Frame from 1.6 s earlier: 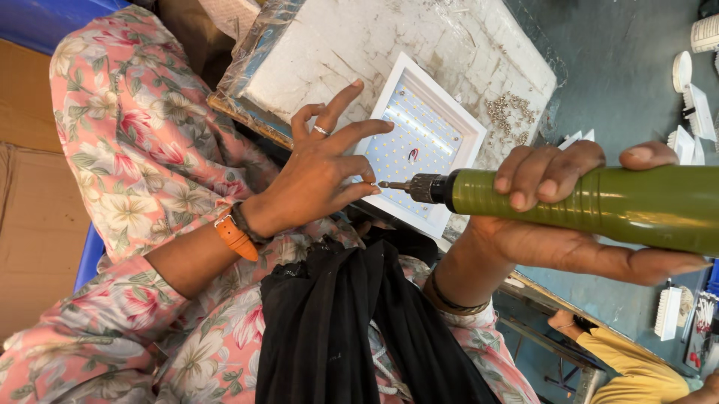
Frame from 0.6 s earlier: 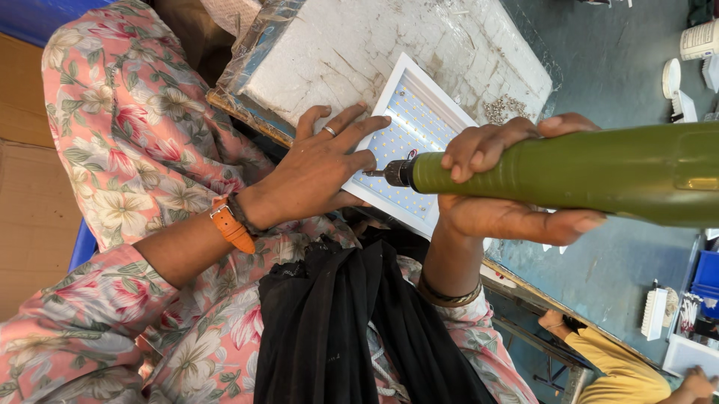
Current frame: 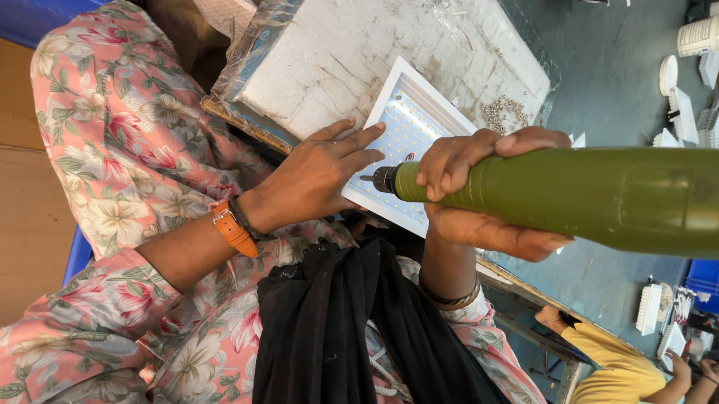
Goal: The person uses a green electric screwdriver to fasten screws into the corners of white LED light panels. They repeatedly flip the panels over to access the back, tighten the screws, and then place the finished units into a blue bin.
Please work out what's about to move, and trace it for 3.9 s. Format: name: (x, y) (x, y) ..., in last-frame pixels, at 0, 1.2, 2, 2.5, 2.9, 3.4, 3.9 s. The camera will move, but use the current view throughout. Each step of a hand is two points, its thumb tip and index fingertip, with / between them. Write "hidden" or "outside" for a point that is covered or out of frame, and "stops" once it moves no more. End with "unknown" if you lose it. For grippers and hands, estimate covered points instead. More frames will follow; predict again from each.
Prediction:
green electric screwdriver: (567, 193) (650, 50) (609, 20) (700, 142) (681, 154) (668, 150) (647, 129)
white square LED panel: (413, 148) (420, 164) (410, 160) (410, 157) (410, 162) stops
left hand: (363, 197)/(380, 155) (388, 197)/(402, 157) (389, 206)/(393, 158) (406, 246)/(442, 190) (410, 222)/(435, 193) stops
right hand: (573, 255)/(511, 147) (658, 94)/(597, 28) (640, 75)/(560, 7) (712, 183)/(663, 115) (673, 187)/(630, 124) (657, 189)/(617, 123) (646, 174)/(602, 111)

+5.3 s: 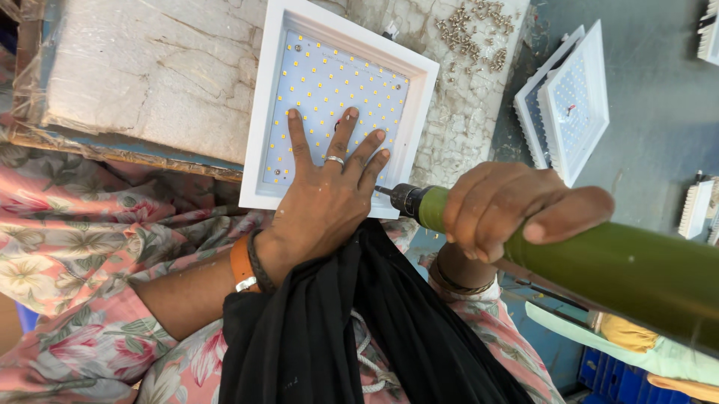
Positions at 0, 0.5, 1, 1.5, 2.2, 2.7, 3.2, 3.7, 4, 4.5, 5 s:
green electric screwdriver: (584, 256) (671, 200) outside outside outside (708, 82) (713, 75) (712, 72) (701, 70) (700, 62) outside
white square LED panel: (339, 112) (338, 121) (444, 35) (333, 100) (346, 105) (347, 96) (351, 90) (349, 93) (349, 89) (349, 85) (349, 93)
left hand: (365, 191)/(380, 149) (362, 201)/(383, 157) (388, 139)/(396, 92) outside/(303, 9) (342, 106)/(379, 99) (358, 134)/(359, 112) (362, 132)/(363, 115) (359, 133)/(360, 117) (360, 132)/(359, 118) stops
right hand: (621, 277)/(543, 235) (689, 262)/(603, 187) outside/(693, 172) outside outside outside/(650, 35) (711, 172)/(644, 21) outside/(651, 14) (713, 166)/(641, 15) (706, 159)/(631, 8) outside

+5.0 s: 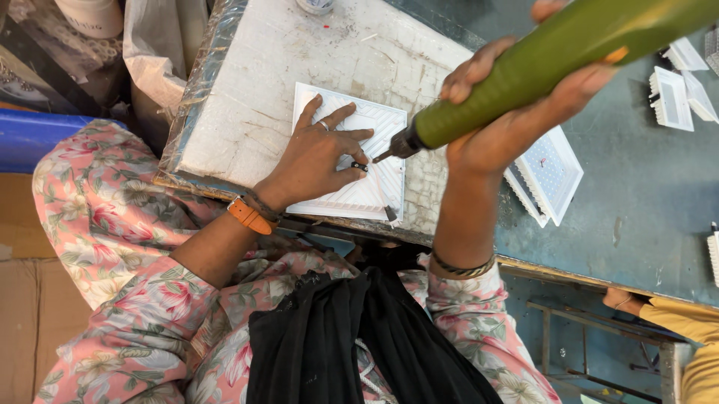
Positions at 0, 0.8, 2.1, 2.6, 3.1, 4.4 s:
green electric screwdriver: (550, 56) hidden hidden hidden hidden outside
left hand: (362, 179)/(358, 171) (350, 150)/(348, 142) (363, 170)/(362, 163) (355, 172)/(356, 168) (349, 175)/(347, 173) (354, 155)/(355, 151)
right hand: (595, 92)/(519, 40) (363, 201)/(361, 175) (360, 199)/(356, 184) (359, 206)/(356, 189) (359, 213)/(357, 193) outside

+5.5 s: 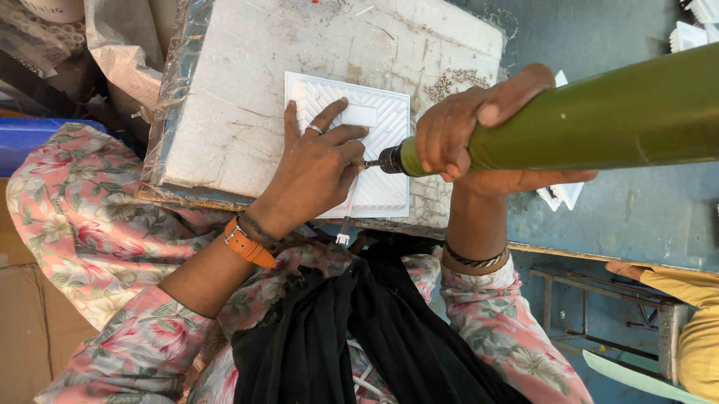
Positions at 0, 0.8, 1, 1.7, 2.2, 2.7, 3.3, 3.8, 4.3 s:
green electric screwdriver: (567, 126) (563, 105) (562, 105) (547, 120) (575, 107) (566, 110) (625, 88) (697, 151) outside
white square LED panel: (347, 146) (344, 150) (341, 152) (333, 146) (340, 151) (340, 150) (364, 157) (431, 3) outside
left hand: (353, 167)/(355, 163) (367, 193)/(356, 155) (367, 193)/(356, 152) (366, 191)/(351, 161) (367, 190)/(353, 161) (366, 191)/(352, 163) (349, 250)/(368, 180) (318, 70)/(318, 9) outside
right hand: (607, 176)/(496, 117) (629, 155)/(525, 81) (624, 158)/(522, 82) (592, 179)/(490, 97) (619, 162)/(516, 80) (602, 176)/(506, 93) (651, 144)/(554, 87) outside/(662, 136) outside/(656, 144)

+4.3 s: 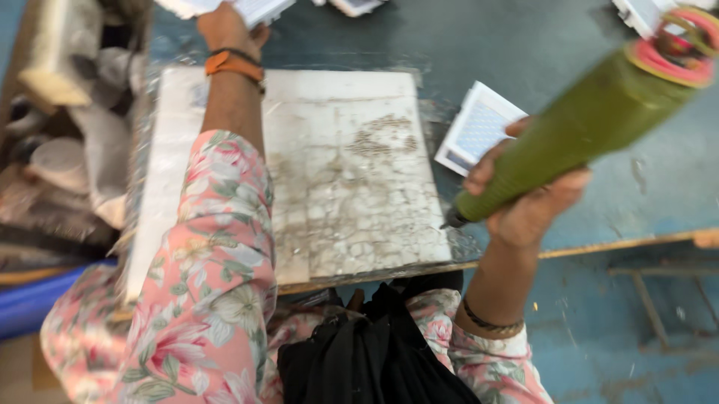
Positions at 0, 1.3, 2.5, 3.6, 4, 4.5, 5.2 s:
green electric screwdriver: (579, 129) (614, 103) (453, 140) (457, 140) (468, 138) (487, 133) (522, 121)
white square LED panel: (230, 7) (262, 84) stops
white square LED panel: (485, 126) (334, 170) (309, 263) stops
left hand: outside (307, 244)/(333, 218) (340, 315)/(349, 283) (336, 312)/(349, 285) (331, 309)/(348, 278) (332, 304)/(345, 269) (344, 258)/(362, 228)
right hand: (586, 186)/(509, 142) (669, 157)/(546, 110) (508, 145)/(447, 109) (517, 152)/(450, 111) (525, 160)/(457, 113) (539, 165)/(467, 123) (563, 156)/(486, 124)

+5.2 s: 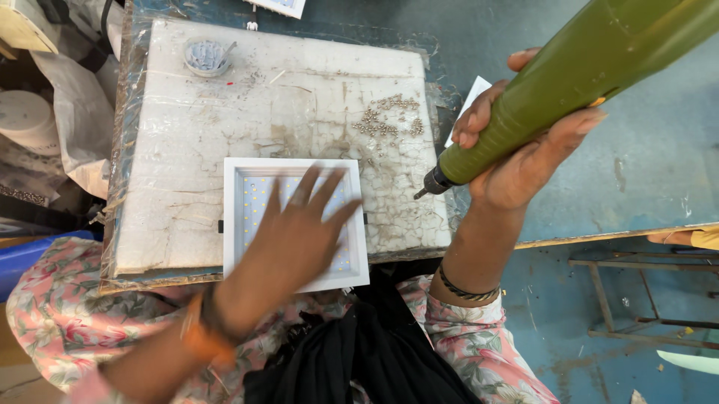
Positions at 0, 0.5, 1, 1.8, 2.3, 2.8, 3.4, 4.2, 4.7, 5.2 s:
green electric screwdriver: (556, 84) (616, 86) (573, 87) (543, 105) (572, 88) (536, 67) (525, 59) (487, 98) (426, 82) (429, 80)
left hand: (334, 226)/(354, 196) (374, 133)/(367, 138) (357, 130)/(362, 127) (338, 140)/(343, 142) (373, 147)/(380, 141) (369, 145)/(364, 150) (353, 191)/(346, 182) (349, 197)/(342, 191) (343, 204)/(344, 180) (340, 208)/(340, 181)
right hand: (600, 127)/(511, 86) (623, 139)/(548, 92) (602, 132)/(529, 84) (591, 139)/(512, 85) (614, 139)/(505, 89) (564, 106)/(492, 64) (574, 97)/(466, 57) (541, 129)/(444, 82) (447, 110)/(397, 69) (444, 112)/(391, 75)

